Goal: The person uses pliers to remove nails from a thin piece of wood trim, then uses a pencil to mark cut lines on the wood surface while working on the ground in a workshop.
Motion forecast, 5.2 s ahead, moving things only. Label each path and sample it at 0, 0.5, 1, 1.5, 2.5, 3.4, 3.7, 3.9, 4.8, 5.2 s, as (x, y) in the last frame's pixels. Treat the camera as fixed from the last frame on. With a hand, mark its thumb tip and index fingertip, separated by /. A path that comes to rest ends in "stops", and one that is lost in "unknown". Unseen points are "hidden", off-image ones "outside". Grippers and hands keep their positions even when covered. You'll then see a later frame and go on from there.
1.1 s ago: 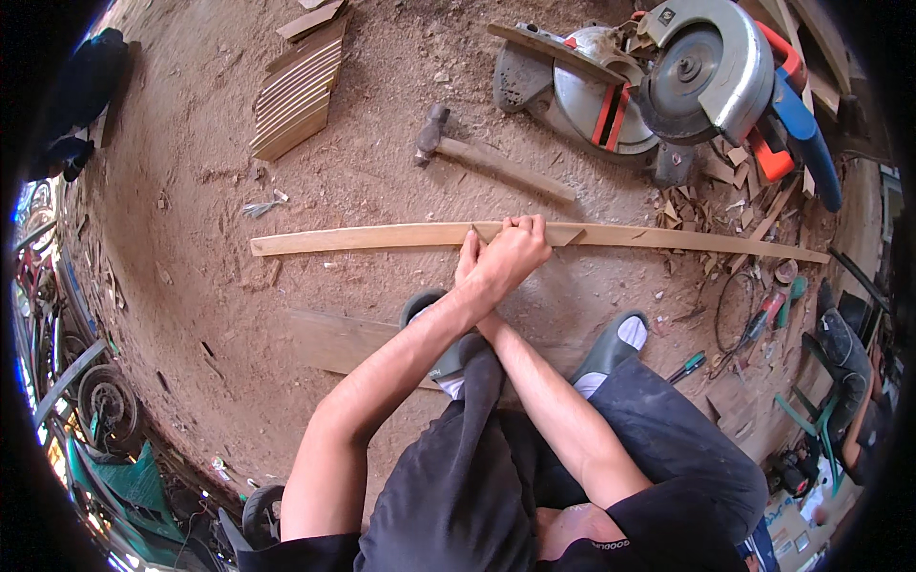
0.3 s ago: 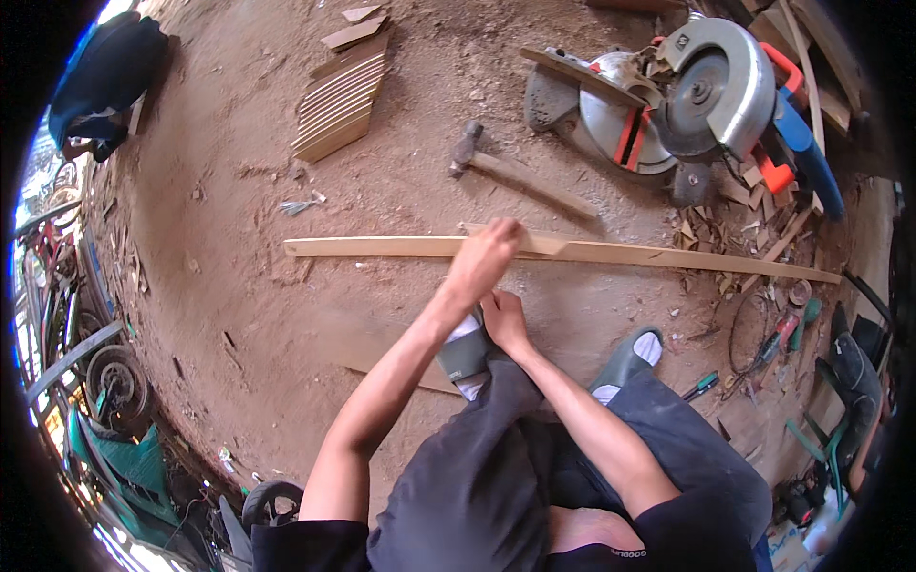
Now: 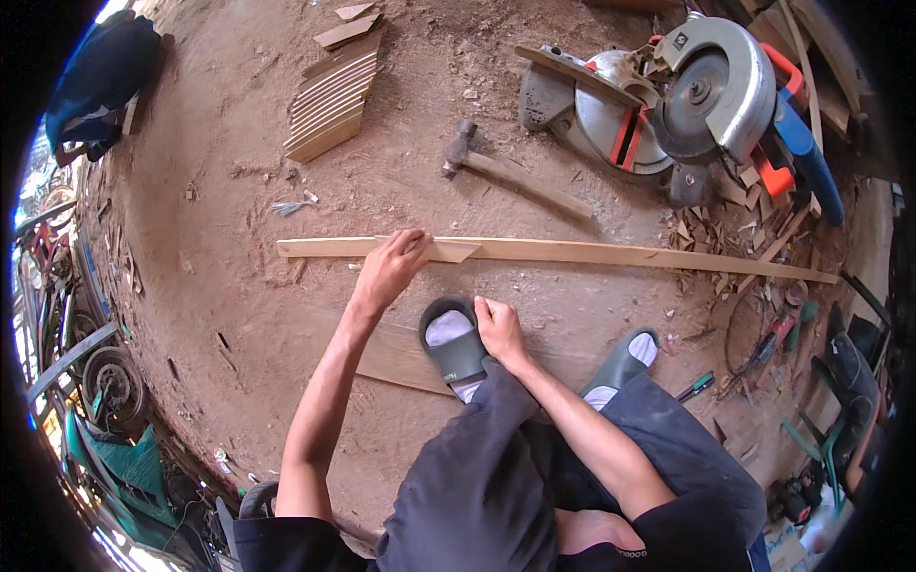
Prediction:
long thin wood trim strip: (594, 253) (594, 253) (594, 253) (593, 251) (632, 255) stops
short angle-cut wood template: (432, 249) (443, 249) (444, 247) (442, 247) (553, 250) (565, 251) (558, 252) (559, 252) (526, 248) (451, 249)
small pencil: hidden hidden hidden hidden hidden (501, 252) (500, 247) (501, 247) (500, 267) (500, 278)
left hand: (424, 263)/(429, 238) (435, 262)/(441, 236) (434, 259)/(441, 235) (434, 262)/(439, 236) (538, 262)/(541, 252) (540, 262)/(546, 250) (538, 262)/(543, 251) (538, 263)/(542, 255) (505, 259)/(515, 243) (444, 262)/(447, 236)
right hand: (477, 297)/(481, 312) (477, 298)/(478, 311) (477, 298)/(478, 310) (478, 298)/(478, 308) (484, 276)/(495, 256) (484, 269)/(494, 253) (481, 265)/(492, 251) (481, 264)/(492, 250) (493, 271)/(494, 285) (497, 273)/(500, 298)

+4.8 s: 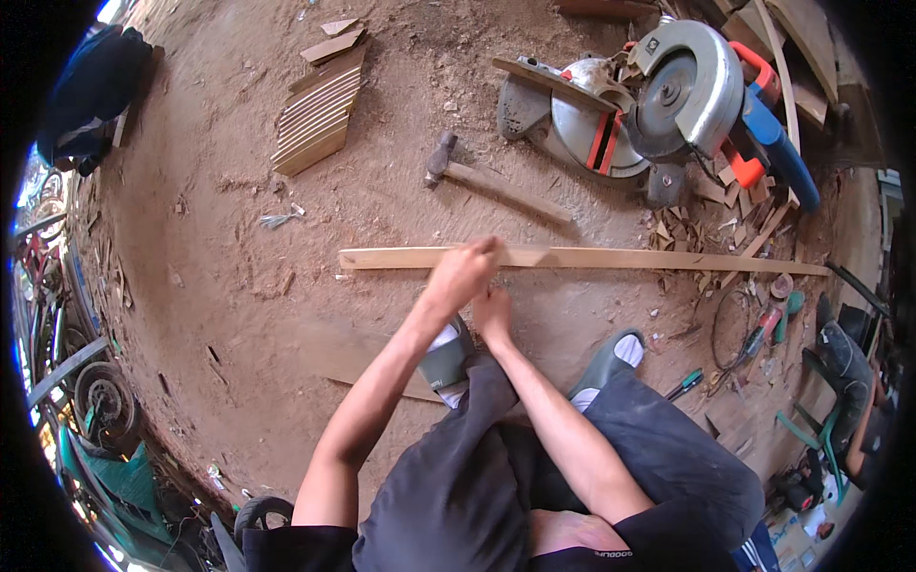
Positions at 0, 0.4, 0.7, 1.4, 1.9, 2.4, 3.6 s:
short angle-cut wood template: (504, 256) (431, 259) (429, 259) (427, 259) (493, 255) (509, 256) (519, 254)
small pencil: (480, 276) (480, 287) (483, 286) (481, 288) (463, 278) (445, 269) (463, 264)
left hand: (483, 268)/(492, 251) (424, 273)/(426, 247) (419, 274)/(422, 247) (416, 272)/(422, 248) (482, 266)/(488, 244) (493, 266)/(495, 256) (497, 271)/(500, 254)
right hand: (472, 279)/(475, 294) (476, 282)/(480, 306) (479, 282)/(482, 306) (477, 285)/(481, 306) (445, 309)/(451, 312) (434, 289)/(442, 269) (453, 277)/(455, 280)

